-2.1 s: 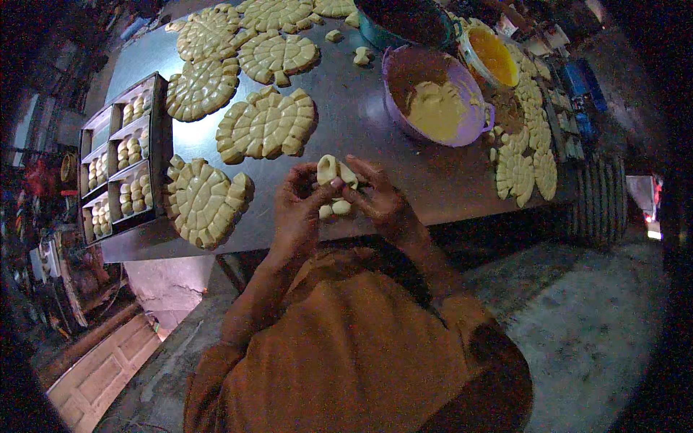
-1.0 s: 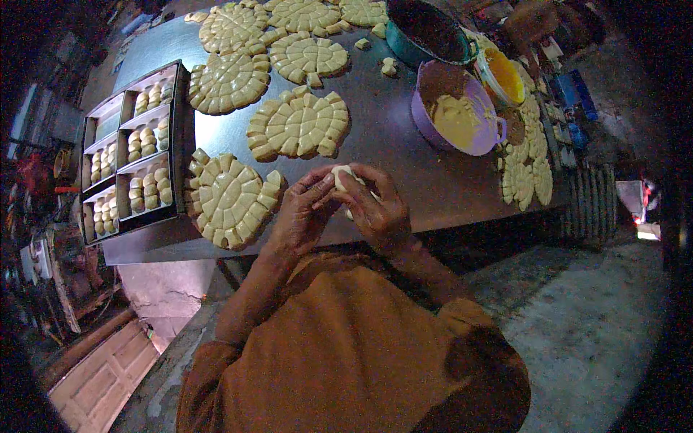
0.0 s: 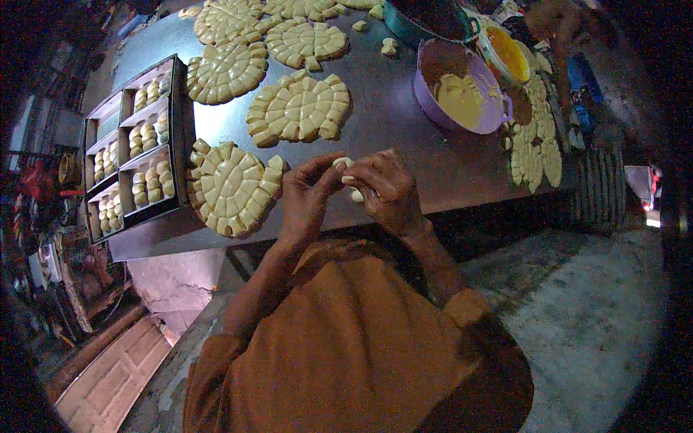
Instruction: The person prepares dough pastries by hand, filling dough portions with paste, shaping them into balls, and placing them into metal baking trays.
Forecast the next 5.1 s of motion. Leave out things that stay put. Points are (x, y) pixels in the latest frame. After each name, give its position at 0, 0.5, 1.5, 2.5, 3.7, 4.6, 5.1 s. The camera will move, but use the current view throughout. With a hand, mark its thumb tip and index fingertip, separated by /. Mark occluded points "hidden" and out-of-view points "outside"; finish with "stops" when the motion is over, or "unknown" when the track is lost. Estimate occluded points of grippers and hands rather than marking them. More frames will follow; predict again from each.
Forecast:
filled dough ball: (343, 166) (364, 176) (372, 161) hidden (373, 166) stops
dough piece with yellow filling: hidden hidden hidden (339, 137) hidden (473, 34) (466, 41)
left hand: (341, 164)/(345, 159) (362, 177)/(359, 172) (374, 200)/(378, 185) (338, 144)/(334, 137) (491, 179)/(490, 164) (375, 150)/(373, 152) (389, 145)/(388, 151)
right hand: (354, 179)/(353, 166) (367, 172)/(366, 169) (377, 163)/(371, 156) (346, 146)/(344, 134) (463, 175)/(453, 161) (475, 31)/(473, 27) (471, 35)/(468, 31)

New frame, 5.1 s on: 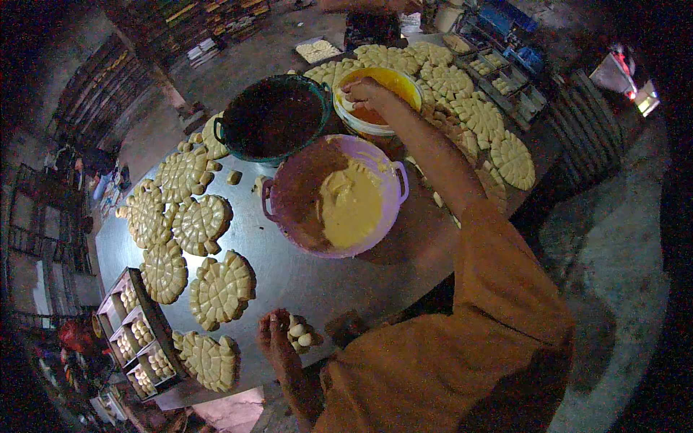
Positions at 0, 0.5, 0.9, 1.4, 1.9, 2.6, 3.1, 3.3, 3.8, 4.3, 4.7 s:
dough piece with yellow filling: (349, 102) (324, 123) (278, 285) (233, 331) (226, 359) (220, 354) (225, 344) (246, 352) (277, 343) (299, 347) (308, 316)
left hand: (279, 316)/(285, 316) (292, 301)/(300, 292) (274, 307)/(287, 287) (233, 327)/(236, 312) (213, 345)/(229, 336) (225, 350)/(224, 332) (231, 337)/(235, 325) (249, 344)/(252, 332) (282, 343)/(281, 333) (306, 358)/(272, 313) (260, 324)/(255, 310)
right hand: (349, 91)/(345, 87) (342, 132)/(323, 103) (296, 291)/(274, 240) (268, 332)/(249, 322) (249, 341)/(233, 338) (235, 350)/(231, 338) (264, 353)/(239, 348) (268, 345)/(248, 337) (287, 329)/(292, 325) (309, 343)/(297, 325) (322, 314)/(313, 307)

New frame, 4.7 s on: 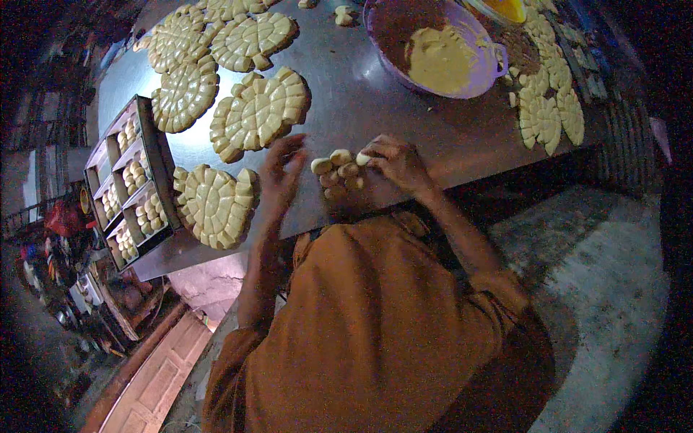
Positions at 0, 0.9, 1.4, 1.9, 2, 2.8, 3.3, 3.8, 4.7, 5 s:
dough piece with dark filling: hidden (215, 57) (309, 96) (403, 112) (404, 83) (399, 1) (404, 2) outside (311, 126) (288, 148)
left hand: (306, 153)/(302, 135) (214, 66)/(216, 67) (280, 97)/(285, 93) (432, 108)/(419, 87) (409, 89)/(404, 84) (285, 164)/(287, 160) (285, 148)/(285, 145) (298, 140)/(299, 136) (280, 138)/(292, 122) (294, 160)/(291, 144)
right hand: (374, 163)/(366, 151) (375, 134)/(376, 119) (314, 103)/(309, 88) (392, 142)/(376, 129) (411, 106)/(395, 92) (409, 1)/(397, 4) (414, 2)/(404, 6) outside (341, 134)/(328, 104) (335, 162)/(310, 152)

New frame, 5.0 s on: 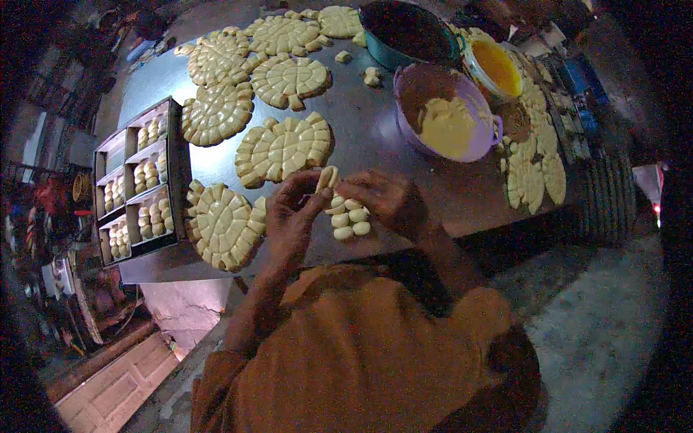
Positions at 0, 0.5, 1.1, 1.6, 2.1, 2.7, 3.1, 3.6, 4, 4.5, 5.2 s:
dough piece with dark filling: (327, 180) (319, 206) (314, 188) (329, 186) (354, 187) (399, 209) (390, 216) (379, 223) stops
dough piece with dark filling: (372, 73) (372, 73) (372, 73) (372, 73) (372, 73) (372, 73) (372, 73) (372, 73) (374, 77) (387, 150) (358, 178)
left hand: (330, 192)/(327, 178) (313, 183)/(324, 181) (310, 187)/(318, 172) (326, 184)/(333, 178) (352, 189)/(352, 184) (377, 195)/(380, 182) (376, 216)/(377, 205) (347, 206)/(348, 195) (284, 191)/(287, 186) (308, 187)/(305, 185) (329, 145)/(362, 142)
right hand: (359, 201)/(343, 188) (344, 204)/(329, 190) (329, 186)/(334, 179) (348, 201)/(337, 185) (364, 189)/(362, 186) (403, 215)/(400, 206) (388, 241)/(382, 232) (368, 116)/(366, 103) (365, 86)/(370, 73) (389, 148)/(381, 143) (366, 185)/(360, 167)

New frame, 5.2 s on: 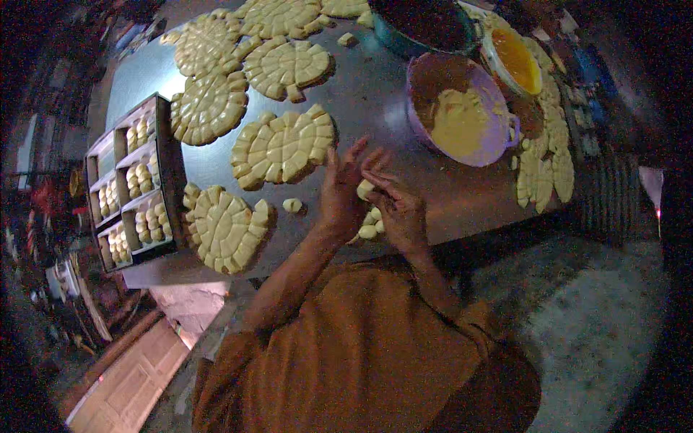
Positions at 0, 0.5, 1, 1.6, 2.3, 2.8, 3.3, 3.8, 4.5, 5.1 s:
dough piece with dark filling: (366, 189) (420, 93) (455, 28) (416, 57) (425, 24) (430, 120) (382, 149) (367, 207) (339, 207) (352, 212)
left hand: (335, 151)/(370, 142) (441, 217)/(441, 187) (324, 170)/(325, 167) (280, 200)/(282, 199) (346, 155)/(348, 154) (405, 140)/(410, 140) (382, 158)/(370, 145) (349, 201)/(353, 185) (336, 203)/(339, 178) (344, 200)/(353, 189)
right hand: (374, 193)/(368, 174) (412, 190)/(406, 177) (452, 40)/(443, 25) (424, 52)/(403, 58) (431, 36)/(406, 17) (446, 130)/(428, 92) (406, 175)/(394, 157) (390, 196)/(379, 186) (351, 210)/(356, 190) (370, 222)/(356, 216)

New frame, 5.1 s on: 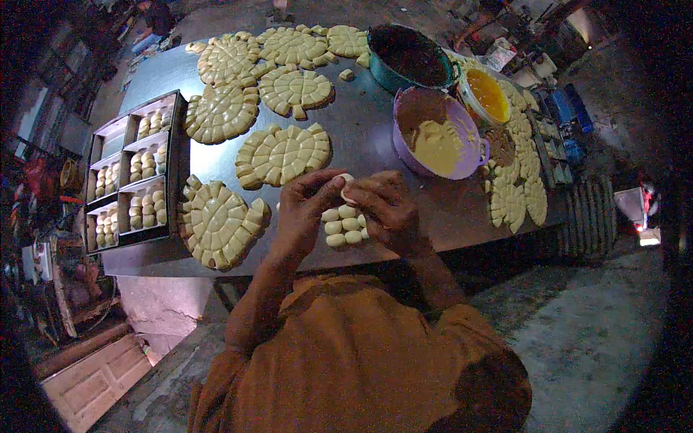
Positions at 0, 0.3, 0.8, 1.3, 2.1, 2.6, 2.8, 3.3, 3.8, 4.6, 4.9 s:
dough piece with dark filling: (346, 185) (353, 194) (366, 204) (372, 223) (357, 211) hidden hidden hidden hidden hidden hidden
bunch of shaped dough balls: (345, 225) (345, 225) (345, 225) (347, 225) (349, 225) (346, 231) (346, 230) (361, 228) (179, 189) (113, 144) (113, 142)
left hand: (340, 180)/(346, 176) (343, 190)/(347, 187) (364, 210)/(360, 199) (388, 232)/(372, 181) (333, 239)/(327, 207) (329, 235)/(330, 215) (336, 244)/(336, 217) (350, 233)/(348, 212) (173, 201)/(185, 200) (112, 159)/(113, 139) (117, 156)/(117, 130)
right hand: (359, 205)/(349, 193) (352, 198)/(357, 177) (372, 200)/(369, 201) (382, 226)/(370, 206) (365, 212)/(356, 203) (346, 245)/(337, 213) (349, 245)/(342, 209) (365, 232)/(354, 211) (173, 191)/(184, 189) (116, 157)/(115, 133) (122, 148)/(117, 137)

